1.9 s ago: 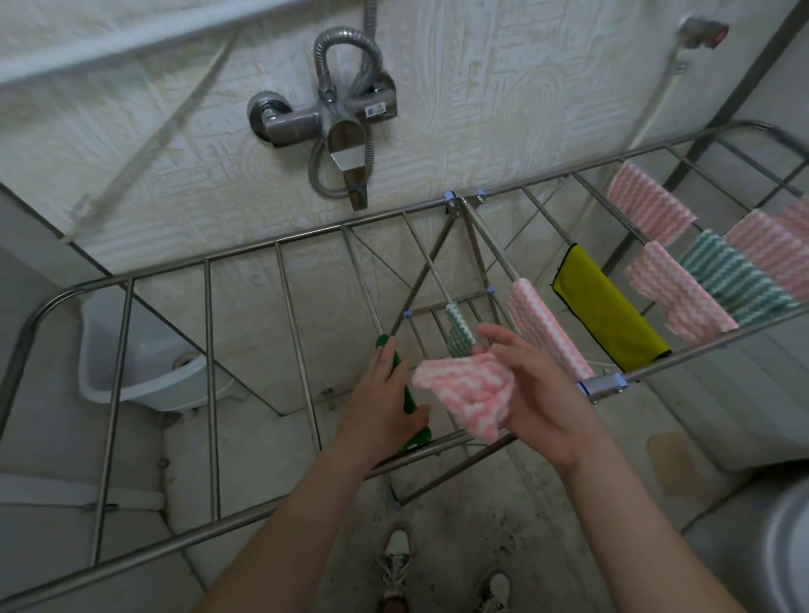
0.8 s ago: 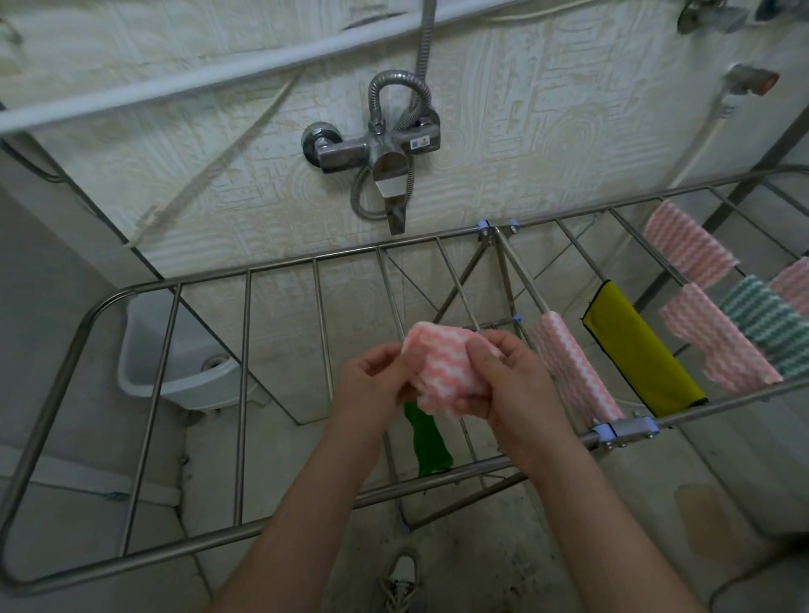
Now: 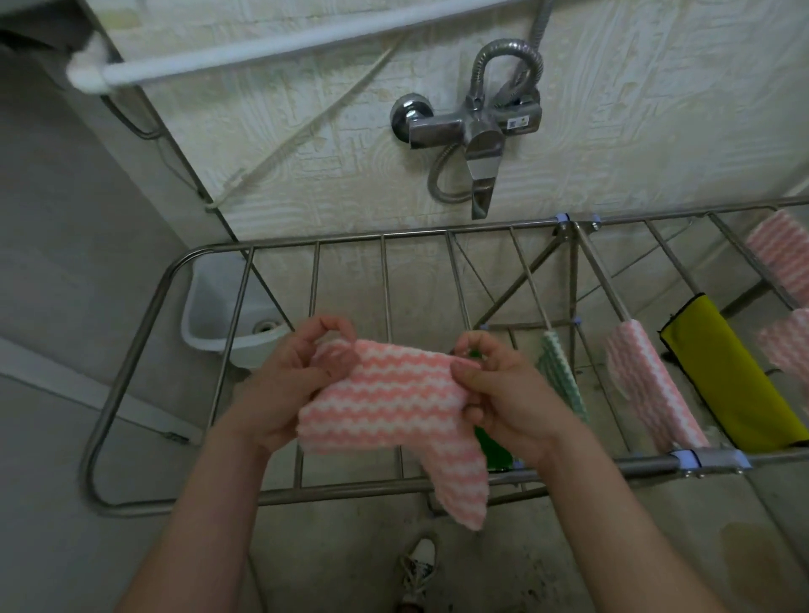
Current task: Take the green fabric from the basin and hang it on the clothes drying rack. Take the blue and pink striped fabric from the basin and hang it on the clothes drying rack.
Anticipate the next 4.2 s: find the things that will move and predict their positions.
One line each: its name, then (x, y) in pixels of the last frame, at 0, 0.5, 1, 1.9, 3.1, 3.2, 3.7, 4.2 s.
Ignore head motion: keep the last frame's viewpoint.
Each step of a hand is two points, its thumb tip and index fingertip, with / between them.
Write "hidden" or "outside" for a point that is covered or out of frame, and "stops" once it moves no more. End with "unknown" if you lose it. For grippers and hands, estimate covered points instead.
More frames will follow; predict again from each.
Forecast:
pink and white striped cloth: (402, 407) (388, 402) (371, 408) (384, 398) (402, 419) stops
left hand: (364, 357)/(355, 345) (352, 370)/(373, 354) (362, 376)/(394, 344) (408, 421)/(395, 344) (621, 410)/(644, 410) (724, 455)/(747, 447) outside outside
right hand: (448, 367)/(453, 357) (430, 377)/(427, 359) (383, 362)/(368, 351) (402, 387)/(392, 379) (665, 449)/(657, 452) (749, 486)/(743, 499) outside outside

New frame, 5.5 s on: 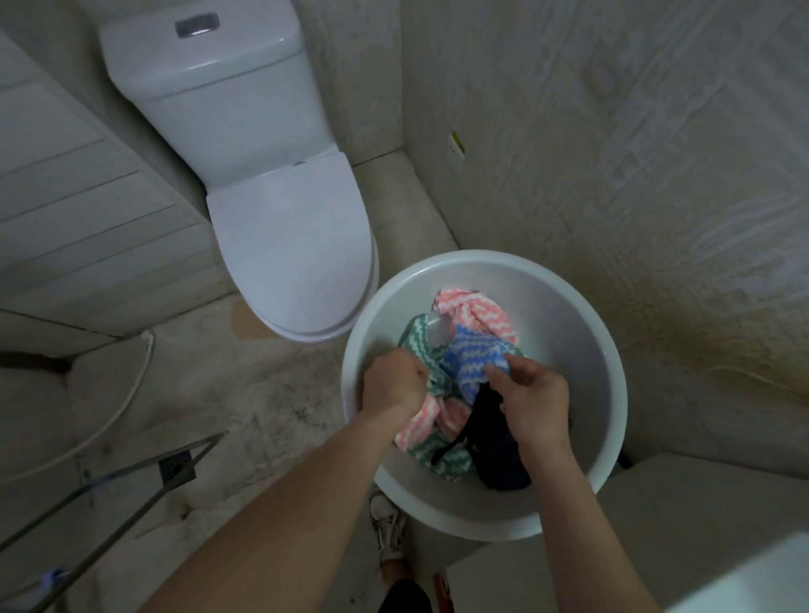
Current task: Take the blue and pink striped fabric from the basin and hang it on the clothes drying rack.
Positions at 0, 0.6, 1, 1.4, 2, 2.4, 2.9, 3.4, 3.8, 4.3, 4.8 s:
green and white striped cloth: (426, 351) (375, 371) (68, 499) outside hidden hidden hidden hidden hidden outside outside
pink and white striped cloth: (418, 423) (344, 445) outside outside hidden hidden hidden hidden hidden outside outside
blue and white striped cloth: (479, 359) (389, 401) outside hidden hidden hidden hidden hidden hidden outside outside
left hand: (417, 374)/(427, 379) (339, 340)/(364, 358) outside unknown
right hand: (487, 365)/(496, 359) (354, 367)/(354, 332) outside/(45, 480) unknown

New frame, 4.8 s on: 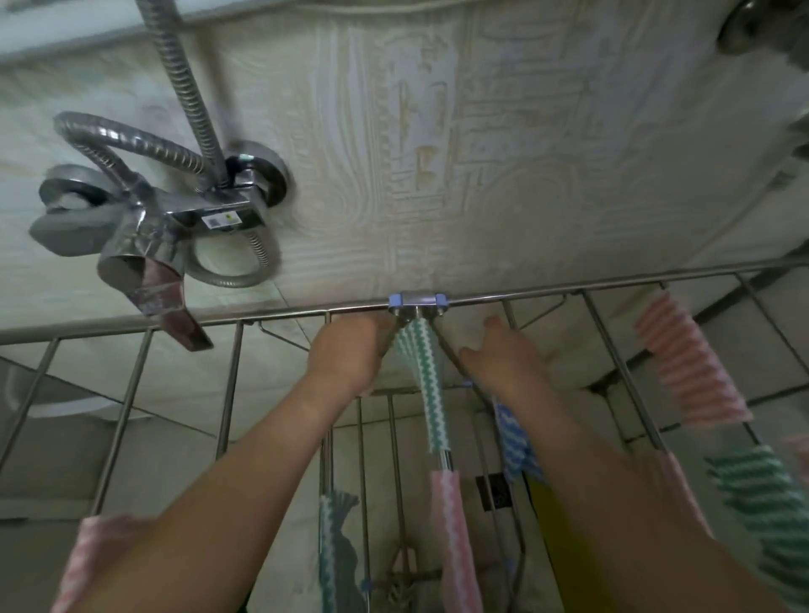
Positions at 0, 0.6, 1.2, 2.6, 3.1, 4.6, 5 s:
green and white striped cloth: (426, 379) (427, 382) (417, 345) stops
pink and white striped cloth: (365, 455) (387, 442) (327, 462) (291, 441) (314, 443) (325, 372) (336, 370)
blue and white striped cloth: (514, 442) (502, 458) (418, 484) (432, 490) (426, 479) (354, 460) (374, 455)
left hand: (374, 340)/(395, 322) (434, 402)/(423, 358) (351, 422)/(374, 358) (246, 369)/(254, 371) (254, 422)/(226, 368) (338, 430)/(331, 364) (350, 390)/(371, 407)
right hand: (464, 344)/(477, 343) (425, 378)/(437, 380) (361, 387)/(345, 412) (353, 427)/(371, 429) (369, 371)/(357, 394) (330, 398)/(326, 401) (370, 401)/(354, 390)

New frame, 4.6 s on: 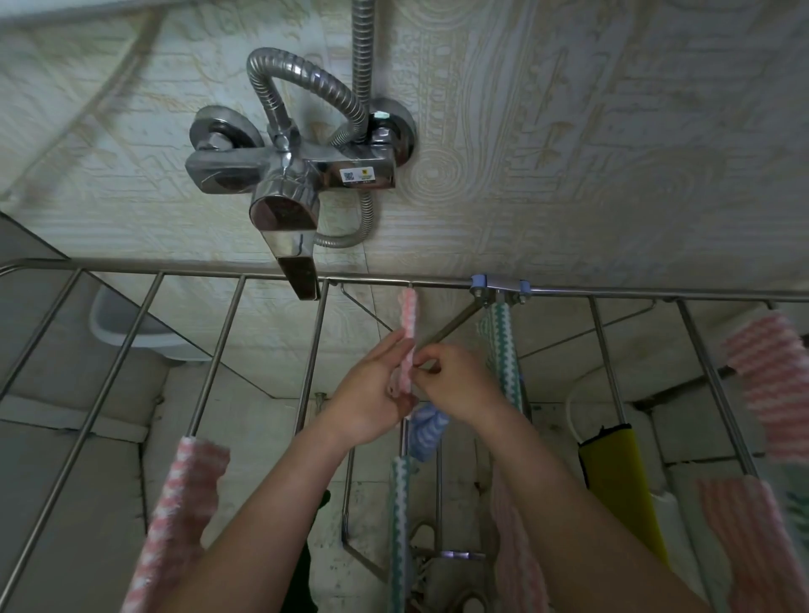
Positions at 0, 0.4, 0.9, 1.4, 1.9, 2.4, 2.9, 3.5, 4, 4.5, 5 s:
blue and white striped cloth: (427, 430) (467, 417) (489, 430) (580, 501) (597, 512) (698, 438) (792, 412) (667, 394) (647, 366) (660, 363) (654, 369)
left hand: (414, 399)/(412, 334) (451, 360)/(470, 380) (527, 414)/(539, 428) (708, 586)/(655, 523) (761, 533)/(774, 537) (722, 413)/(710, 417) outside (671, 369)/(675, 326) (655, 339)/(648, 306) (735, 396)/(707, 349) (705, 428)/(697, 387)
right hand: (411, 367)/(404, 369) (475, 374)/(461, 360) (566, 470)/(525, 410) (668, 532)/(706, 536) (747, 590)/(769, 588) outside outside (781, 347)/(768, 345) (761, 320)/(754, 322) (729, 374)/(733, 387) (723, 379)/(738, 384)

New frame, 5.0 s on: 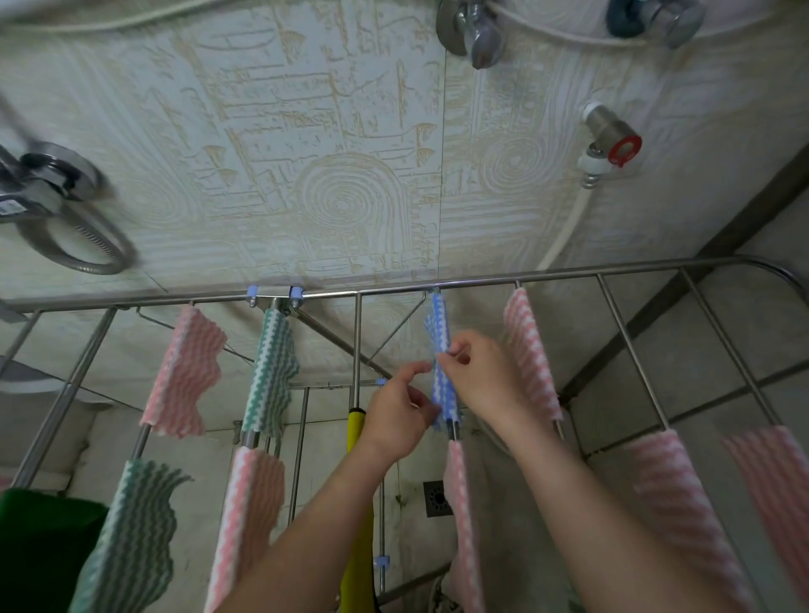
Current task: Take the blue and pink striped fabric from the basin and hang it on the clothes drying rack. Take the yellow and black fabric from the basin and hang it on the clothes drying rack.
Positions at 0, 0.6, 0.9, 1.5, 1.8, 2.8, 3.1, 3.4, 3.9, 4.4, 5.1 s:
left hand: (437, 404)/(434, 367) (463, 393)/(455, 348) (467, 409)/(451, 351) (363, 464)/(366, 448) (364, 458)/(375, 448) unknown
right hand: (441, 355)/(448, 358) (458, 375)/(443, 378) (456, 444)/(455, 426) (455, 445)/(464, 456) (457, 505)/(489, 481) unknown

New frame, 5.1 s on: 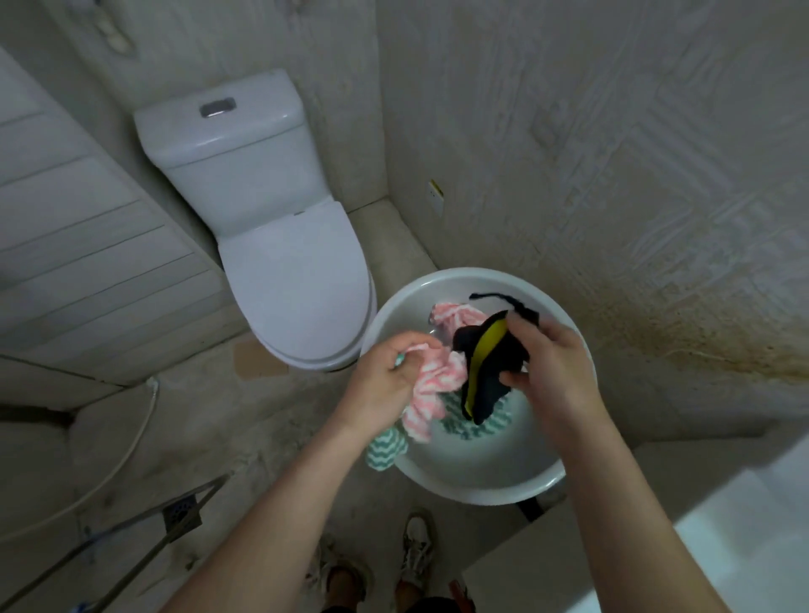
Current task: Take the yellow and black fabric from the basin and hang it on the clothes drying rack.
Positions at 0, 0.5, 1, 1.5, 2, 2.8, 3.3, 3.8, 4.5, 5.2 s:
green and white striped cloth: (387, 446) (356, 331) (27, 480) outside outside outside outside outside outside outside
pink and white striped cloth: (431, 386) (394, 362) (104, 358) outside outside outside outside outside outside outside
yellow and black cloth: (490, 356) (407, 371) (218, 355) outside outside outside outside outside outside outside
left hand: (424, 349)/(445, 345) (397, 305)/(407, 304) (36, 241)/(74, 305) outside outside outside outside outside outside outside
right hand: (509, 315)/(502, 320) (438, 302)/(410, 279) (386, 254)/(342, 250) outside outside outside outside outside outside outside

